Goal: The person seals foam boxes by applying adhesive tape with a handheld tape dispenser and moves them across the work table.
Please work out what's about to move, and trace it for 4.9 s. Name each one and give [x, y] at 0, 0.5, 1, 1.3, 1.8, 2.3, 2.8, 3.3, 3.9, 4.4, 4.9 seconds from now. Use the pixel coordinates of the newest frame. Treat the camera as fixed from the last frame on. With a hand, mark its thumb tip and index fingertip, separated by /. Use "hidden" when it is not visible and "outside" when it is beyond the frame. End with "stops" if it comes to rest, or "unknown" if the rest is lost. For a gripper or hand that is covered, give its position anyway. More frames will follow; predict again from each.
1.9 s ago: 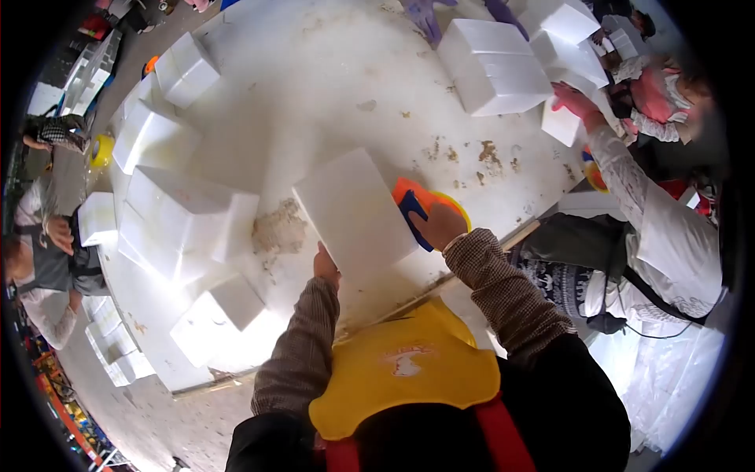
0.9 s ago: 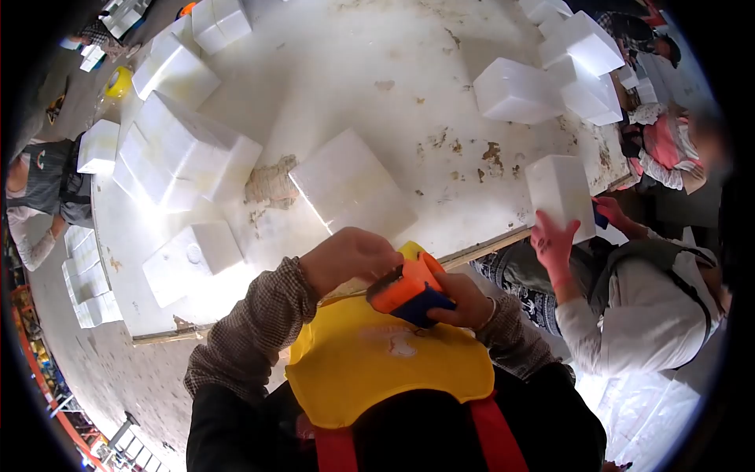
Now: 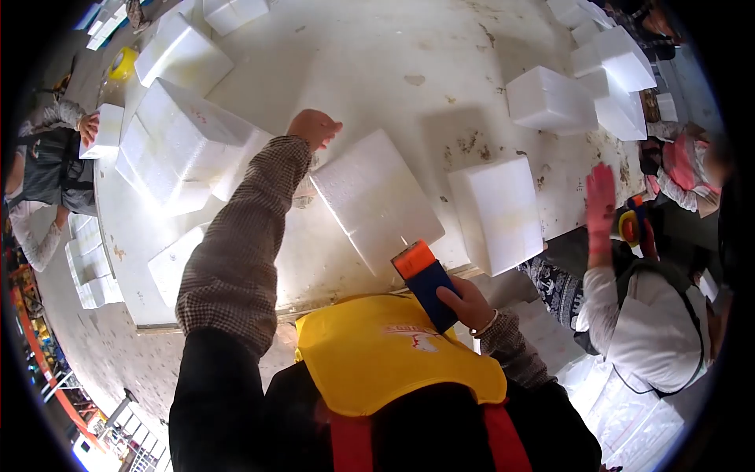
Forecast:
orange and blue tape dispenser: [426, 283] [424, 274] [418, 279] [376, 208] [357, 177] [286, 60] [316, 129] [321, 143] [340, 110] [280, 83] [548, 291]
white foam box: [376, 198] [383, 209] [381, 198] [335, 144] [318, 104] [294, 70] [307, 81] [294, 79] [319, 97] [208, 69] [140, 117]
left hand: [341, 126]/[335, 135] [365, 107]/[337, 132] [372, 112]/[348, 139] [333, 67]/[324, 85] [352, 70]/[320, 37] [292, 2]/[286, 25] [303, 4]/[283, 36] outside/[289, 17] [288, 5]/[287, 21] outside [372, 121]/[381, 82]
right hand: [437, 292]/[429, 283] [432, 281]/[426, 266] [427, 294]/[421, 269] [386, 220]/[384, 198] [366, 183]/[362, 169] [288, 48]/[298, 79] [320, 127]/[328, 145] [324, 140]/[330, 152] [320, 92]/[327, 94] [231, 83]/[256, 70] [532, 285]/[540, 294]

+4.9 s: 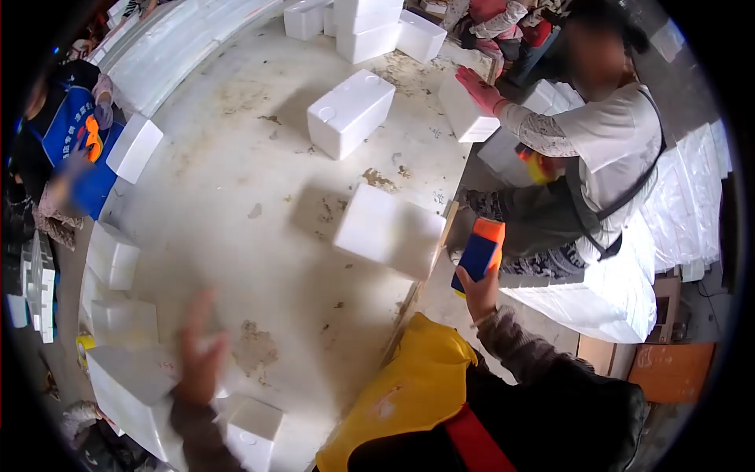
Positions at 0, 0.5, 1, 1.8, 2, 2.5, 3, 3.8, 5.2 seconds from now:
orange and blue tape dispenser: [480, 255] [333, 232] [410, 86] [352, 257] [411, 316] [424, 365] [403, 364] [387, 349] [418, 363]
white foam box: [389, 230] [269, 274] [225, 291] stops
white foam box: [350, 113] [350, 113] [354, 109] [321, 343] [324, 348] [324, 348] [324, 348] [321, 350] [332, 371]
left hand: [222, 329]/[209, 295] [232, 283]/[220, 285] [338, 105]/[311, 119] [316, 385]/[286, 384] [346, 407]/[320, 374] [395, 385]/[405, 381] [252, 333]/[253, 335] [302, 328]/[312, 324] [369, 381]/[314, 391]
right hand: [460, 268]/[477, 262] [327, 254]/[340, 237] [398, 89]/[412, 80] [362, 286]/[361, 257] [444, 336]/[412, 306] [461, 381]/[425, 363] [424, 376]/[408, 357] [397, 355]/[383, 344] [421, 366]/[419, 355]

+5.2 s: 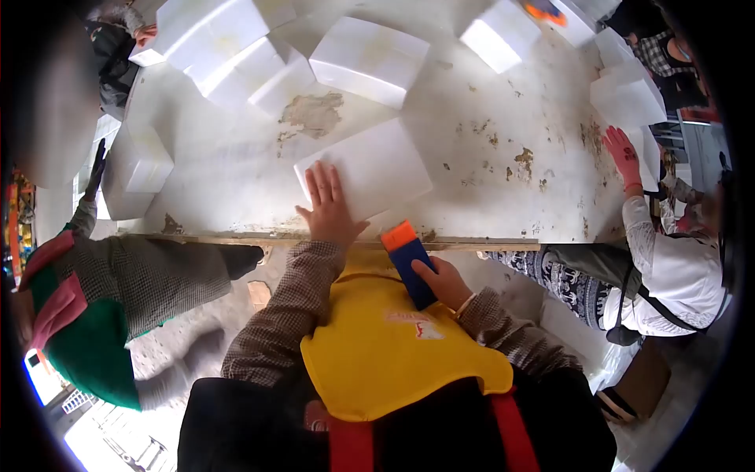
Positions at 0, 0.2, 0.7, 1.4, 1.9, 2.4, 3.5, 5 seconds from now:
orange and blue tape dispenser: [410, 262] [404, 258] [395, 232] [373, 182] [393, 156] [377, 248] [376, 255] [360, 197]
white foam box: [365, 175] [365, 169] [341, 127] [353, 132] [343, 145] [310, 161] [341, 184] [308, 139]
left hand: [363, 224]/[331, 167] [364, 214]/[337, 159] [313, 118]/[315, 116] [338, 103]/[314, 116] [302, 150]/[321, 159] [301, 198]/[320, 190] [331, 109]/[312, 127] [293, 87]/[300, 121]
right hand: [414, 264]/[416, 261] [408, 264]/[411, 255] [399, 238]/[405, 227] [373, 175]/[381, 184] [381, 150]/[392, 169] [389, 273]/[390, 225] [383, 264]/[385, 250] [369, 204]/[365, 197]

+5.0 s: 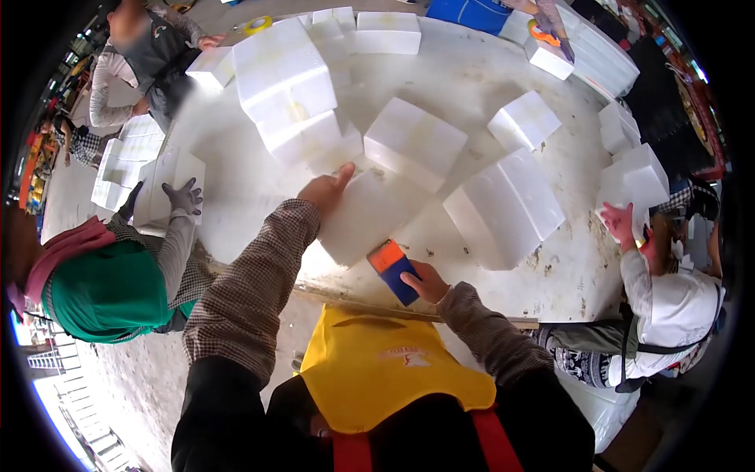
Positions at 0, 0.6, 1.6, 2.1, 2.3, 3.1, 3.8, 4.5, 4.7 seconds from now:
orange and blue tape dispenser: [395, 271] [349, 222] [447, 303] [413, 265] [414, 274] [355, 247] [500, 281] [465, 334] [449, 345]
white foam box: [362, 216] [350, 243] [366, 227] [349, 225] [344, 228] [254, 214] [243, 208] stops
white foam box: [490, 221] [490, 221] [490, 221] [490, 221] [490, 221] [490, 221] [449, 246] [424, 263] [424, 263]
left hand: [359, 169]/[356, 197] [322, 193]/[329, 195] [308, 195]/[310, 210] [326, 154]/[320, 181] [328, 156]/[319, 181] [218, 171]/[218, 192] [395, 246]/[394, 234] [457, 333]/[470, 311] [444, 320]/[449, 320]
right hand: [402, 279]/[398, 271] [337, 206]/[343, 203] [450, 298]/[452, 309] [424, 268]/[417, 265] [419, 274]/[414, 265] [346, 252]/[350, 253] [476, 278]/[490, 288] [460, 373]/[468, 333] [447, 383]/[452, 347]

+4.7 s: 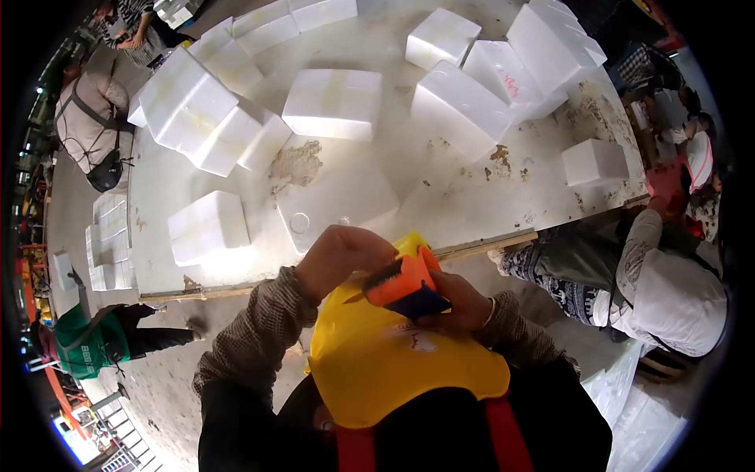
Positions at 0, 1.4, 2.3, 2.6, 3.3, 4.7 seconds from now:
orange and blue tape dispenser: [407, 280] [305, 171] [300, 185] [331, 217] [322, 196] [320, 278]
white foam box: [336, 204] [323, 165] [299, 195] [307, 200] [283, 165] [280, 210]
left hand: [383, 253]/[390, 252] [337, 120]/[333, 126] [327, 238]/[284, 197] [321, 234]/[285, 200] [257, 168]/[260, 165] [273, 244]/[288, 255]
right hand: [419, 322]/[412, 281] [304, 168]/[316, 184] [289, 175]/[313, 193] [322, 210]/[341, 224] [313, 186]/[333, 199] [334, 293]/[326, 267]

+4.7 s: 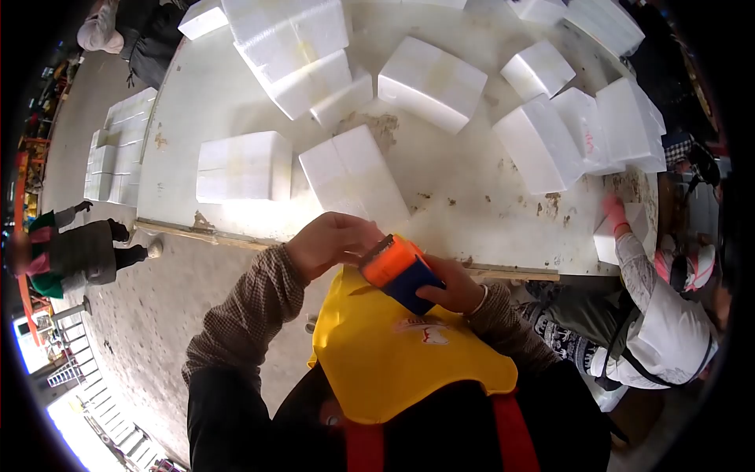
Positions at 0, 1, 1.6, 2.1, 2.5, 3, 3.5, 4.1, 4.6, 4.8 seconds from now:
orange and blue tape dispenser: [401, 273] [375, 235] [410, 284] [405, 284] [440, 270] [388, 189] [399, 230] [392, 150] [427, 248] [432, 264]
white foam box: [353, 179] [353, 179] [364, 186] [362, 185] [399, 210] [378, 162] [374, 161] [381, 169] [397, 168] [397, 166]
left hand: [375, 225]/[382, 241] [354, 125]/[338, 129] [366, 123]/[342, 142] [367, 125]/[344, 142] [392, 144]/[386, 154] [333, 125]/[334, 141] [303, 118]/[340, 128] [340, 173]/[333, 169] [348, 126]/[346, 125] [349, 123]/[347, 122]
right hand: [416, 293]/[409, 262] [378, 236]/[379, 241] [416, 294]/[413, 281] [410, 293]/[410, 277] [453, 278]/[440, 267] [399, 170]/[385, 198] [405, 242]/[402, 230] [387, 127]/[386, 155] [433, 249]/[430, 257] [439, 266]/[435, 264]

